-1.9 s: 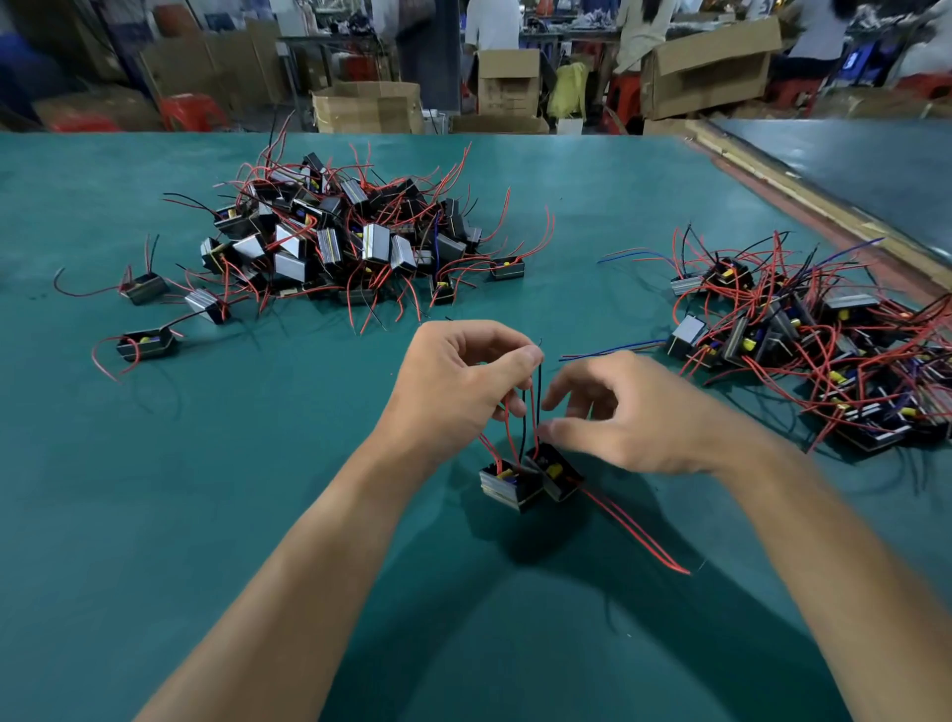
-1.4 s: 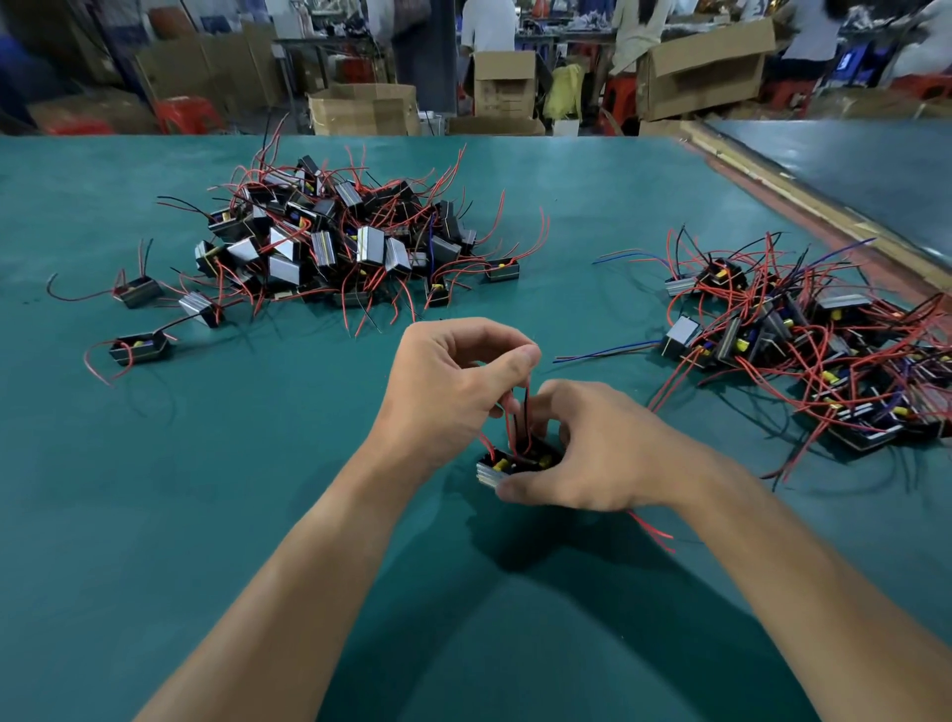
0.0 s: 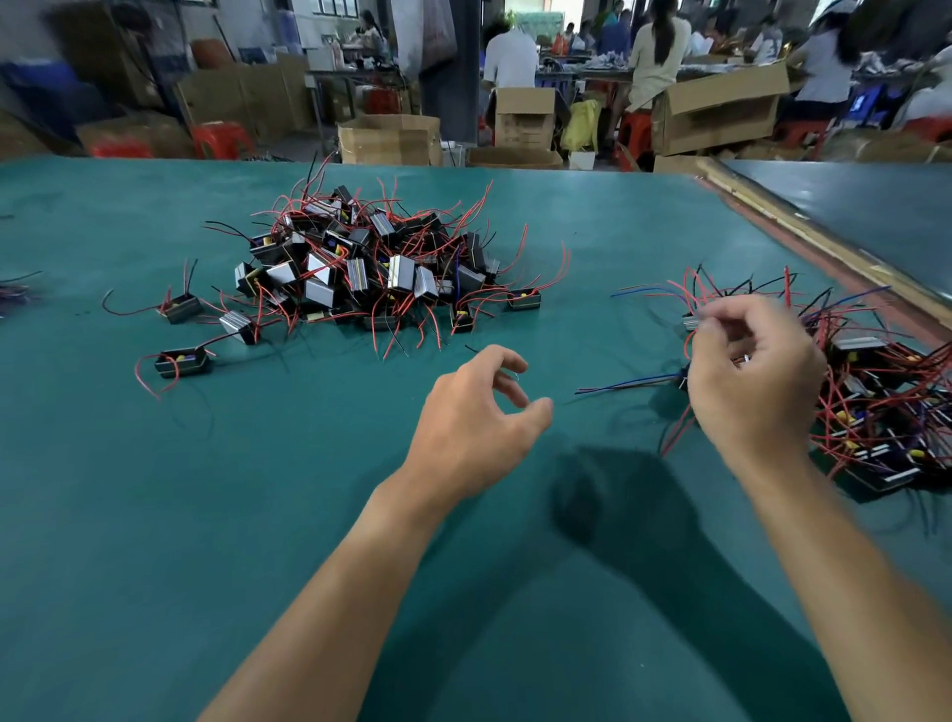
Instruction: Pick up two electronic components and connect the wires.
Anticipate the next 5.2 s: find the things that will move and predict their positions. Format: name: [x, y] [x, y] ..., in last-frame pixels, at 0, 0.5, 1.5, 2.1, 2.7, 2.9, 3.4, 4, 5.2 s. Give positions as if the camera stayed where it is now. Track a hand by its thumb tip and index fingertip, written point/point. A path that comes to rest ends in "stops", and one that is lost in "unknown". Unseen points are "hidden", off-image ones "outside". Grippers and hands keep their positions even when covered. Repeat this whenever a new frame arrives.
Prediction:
wired-together pair of black components: [736, 371] [769, 371] stops
black component with yellow part and wires: [463, 319] [463, 319] hidden [545, 434] [558, 444] [573, 437] [578, 428] [586, 431] [586, 450]
black and silver component with wires: [524, 301] [524, 301] [524, 301] [542, 296] [507, 334] [532, 388] [554, 396] [469, 378] hidden
left hand: [546, 398]/[529, 371] [472, 355]/[463, 331] [482, 315]/[479, 304] [530, 323]/[520, 320] [474, 331]/[501, 337] [491, 413]/[524, 371] [568, 439]/[560, 446] [495, 391]/[478, 419] [488, 411]/[511, 406]
right hand: [719, 329]/[709, 312] [569, 405]/[592, 424] [571, 421]/[577, 434] [558, 432]/[547, 381] [572, 418]/[570, 419] [583, 410]/[595, 421] [581, 405]/[588, 419] [591, 385]/[615, 414] [585, 394]/[579, 412]

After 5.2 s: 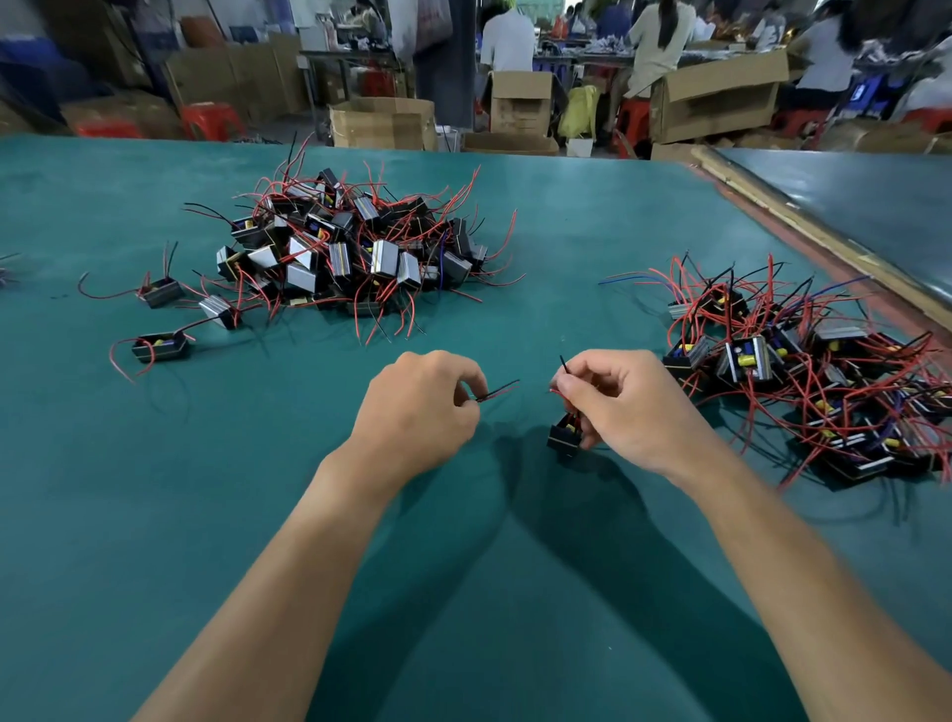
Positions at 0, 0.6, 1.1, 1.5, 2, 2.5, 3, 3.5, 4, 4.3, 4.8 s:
black component with yellow part and wires: [565, 436] [548, 418] [543, 394] [544, 392] [544, 385] [543, 380] [544, 385] stops
left hand: [466, 396]/[489, 392] [485, 391]/[450, 423] [486, 405]/[481, 413] [499, 421]/[500, 429] [516, 421]/[515, 426] [488, 392]/[471, 409] [490, 396]/[524, 382] [526, 386]/[530, 394] [513, 389]/[541, 381] [512, 388]/[538, 377] [522, 391]/[535, 390]
right hand: [562, 380]/[555, 398] [564, 389]/[559, 391] [572, 385]/[565, 387] [555, 379]/[551, 385] [559, 387]/[554, 391] [544, 389]/[533, 381] [536, 389]/[537, 410] [539, 387]/[527, 412] [527, 408]/[525, 416] [544, 376]/[534, 379] [549, 372]/[549, 388]

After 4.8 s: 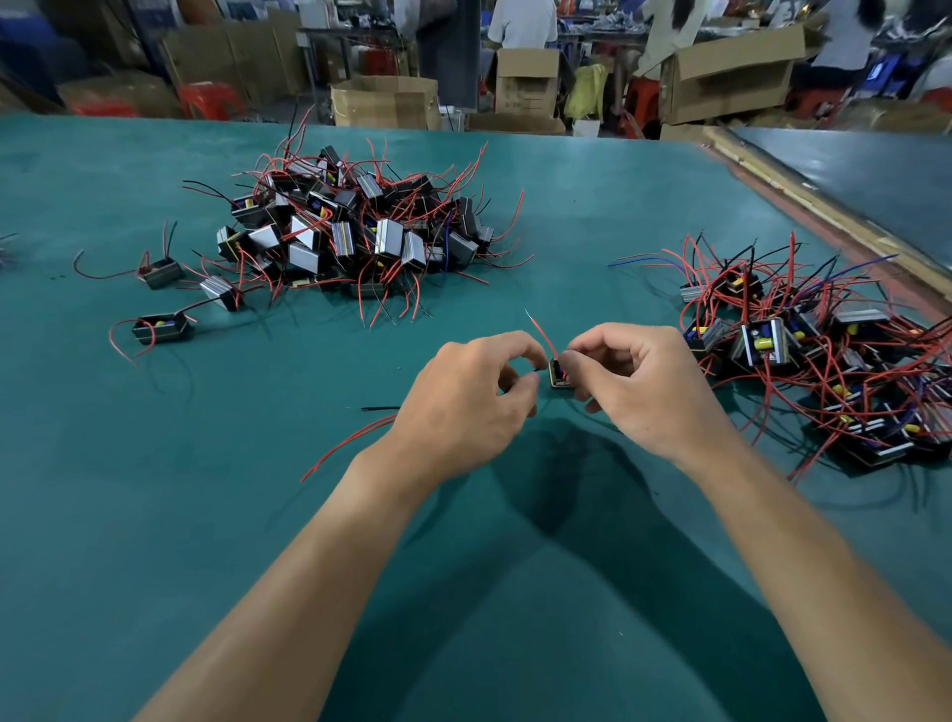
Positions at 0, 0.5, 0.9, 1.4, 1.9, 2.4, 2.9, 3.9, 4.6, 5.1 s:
black component with yellow part and wires: [561, 374] [559, 377] [564, 379] [563, 378] [564, 380] [562, 389] [560, 390] [565, 392] [566, 404] [564, 407]
left hand: [534, 374]/[548, 373] [544, 370]/[551, 374] [555, 381]/[543, 398] [531, 381]/[546, 386] [533, 370]/[548, 374] [537, 381]/[550, 381] [554, 397]/[556, 386] [553, 379]/[561, 407] [551, 391]/[557, 412] [550, 387]/[549, 418]
right hand: [562, 355]/[562, 371] [533, 400]/[543, 408] [534, 395]/[548, 408] [536, 394]/[553, 410] [550, 382]/[558, 400] [547, 391]/[550, 406] [549, 371]/[552, 402] [559, 366]/[557, 390] [560, 376]/[559, 387] [559, 374]/[563, 393]

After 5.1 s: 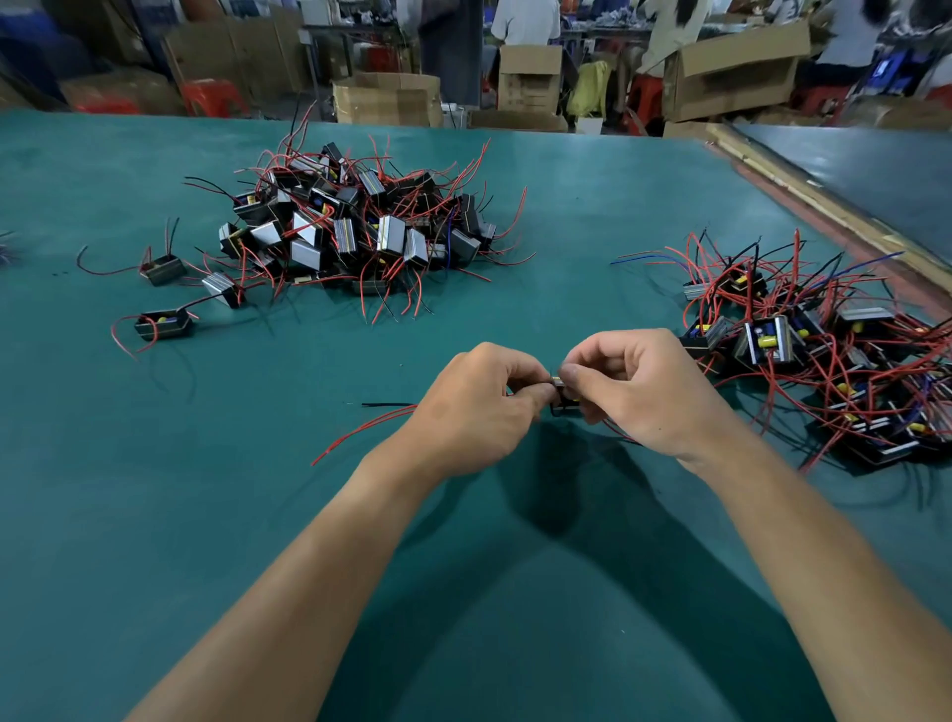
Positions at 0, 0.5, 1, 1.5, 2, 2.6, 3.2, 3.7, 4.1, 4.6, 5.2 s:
left hand: [551, 382]/[549, 413] [563, 397]/[545, 430] [554, 408]/[557, 427] [554, 399]/[556, 417] [559, 406]/[557, 421] [552, 391]/[555, 405] [554, 399]/[552, 415] [547, 401]/[546, 427] [545, 418]/[554, 433] [562, 403]/[562, 416] [556, 396]/[560, 410]
right hand: [560, 370]/[564, 388] [552, 393]/[545, 390] [548, 396]/[563, 409] [555, 385]/[562, 409] [554, 386]/[581, 422] [554, 391]/[556, 391] [556, 406]/[569, 423] [554, 427]/[541, 401] [542, 431]/[547, 421] [558, 384]/[575, 411] [558, 387]/[568, 404]

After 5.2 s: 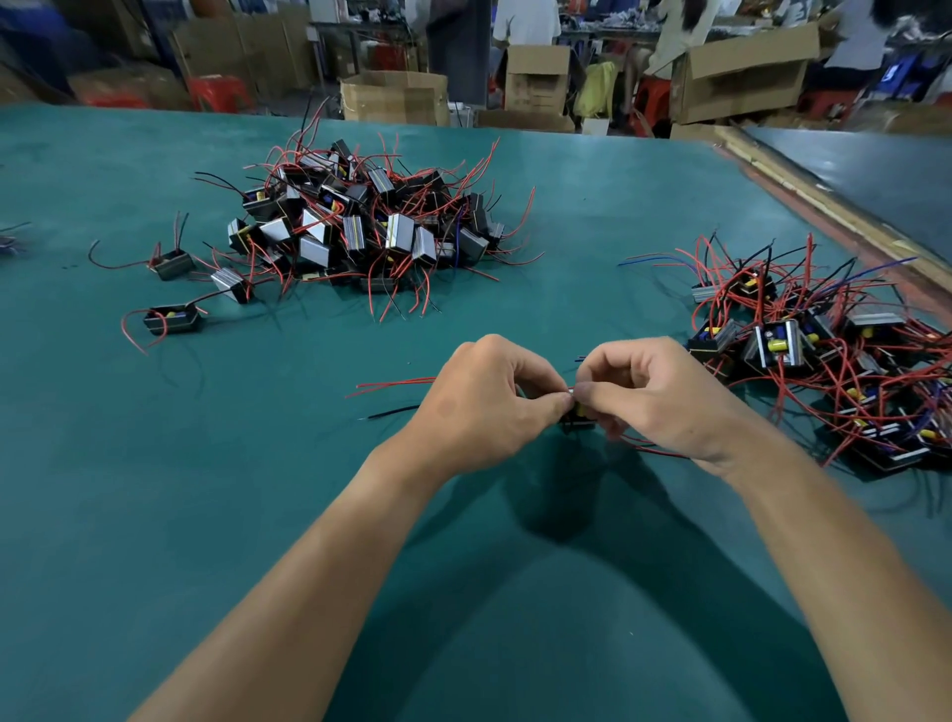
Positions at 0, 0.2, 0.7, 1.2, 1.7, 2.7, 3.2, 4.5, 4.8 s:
left hand: [567, 396]/[570, 410] [569, 405]/[574, 417] [570, 391]/[576, 399] [564, 386]/[562, 401] [559, 399]/[568, 408] [566, 420]/[569, 427] [566, 426]/[567, 433] [550, 386]/[551, 403] [550, 382]/[548, 403]
right hand: [569, 388]/[579, 404] [572, 388]/[588, 412] [568, 394]/[564, 411] [573, 377]/[565, 371] [564, 395]/[572, 411] [575, 409]/[569, 408] [575, 415]/[571, 410] [564, 405]/[562, 410] [568, 396]/[554, 394]

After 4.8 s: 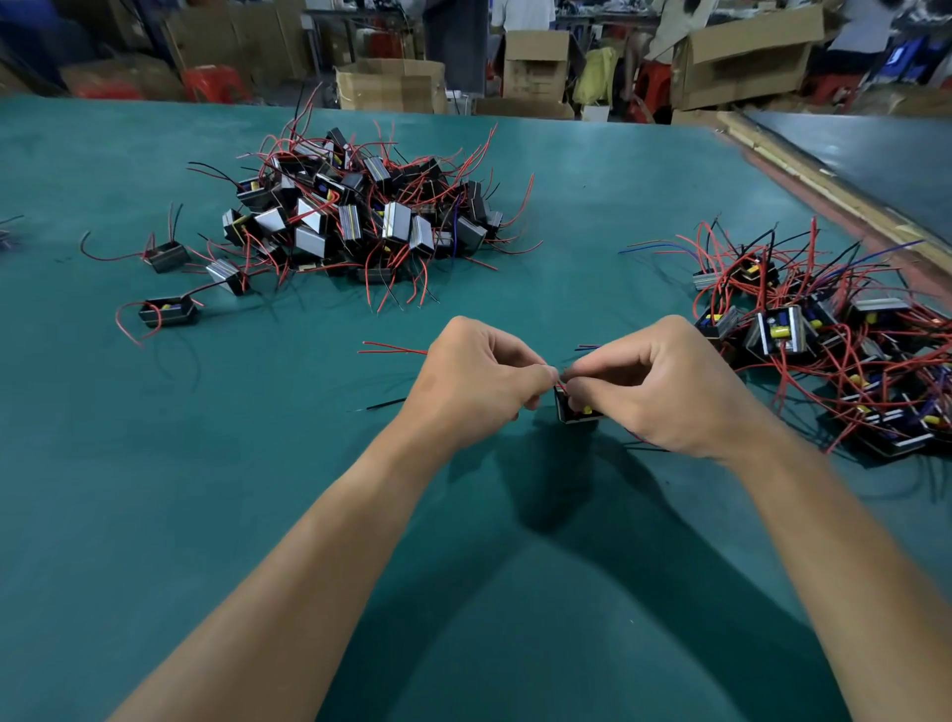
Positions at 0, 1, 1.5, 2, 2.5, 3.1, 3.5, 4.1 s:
black component with yellow part and wires: [577, 408] [579, 413] [582, 409] [580, 406] [585, 398] [594, 392] [587, 413] [592, 416]
black and silver component with wires: hidden hidden hidden hidden hidden hidden [515, 384] [498, 443]
left hand: [550, 371]/[549, 391] [553, 396]/[550, 411] [559, 385]/[559, 401] [557, 379]/[561, 393] [561, 390]/[567, 402] [567, 393]/[565, 407] [516, 345]/[523, 346] [563, 388]/[535, 395]
right hand: [568, 384]/[554, 382] [555, 396]/[563, 388] [561, 378]/[574, 382] [561, 381]/[567, 399] [568, 393]/[582, 415] [575, 392]/[559, 368] [572, 381]/[564, 397] [584, 356]/[587, 321]

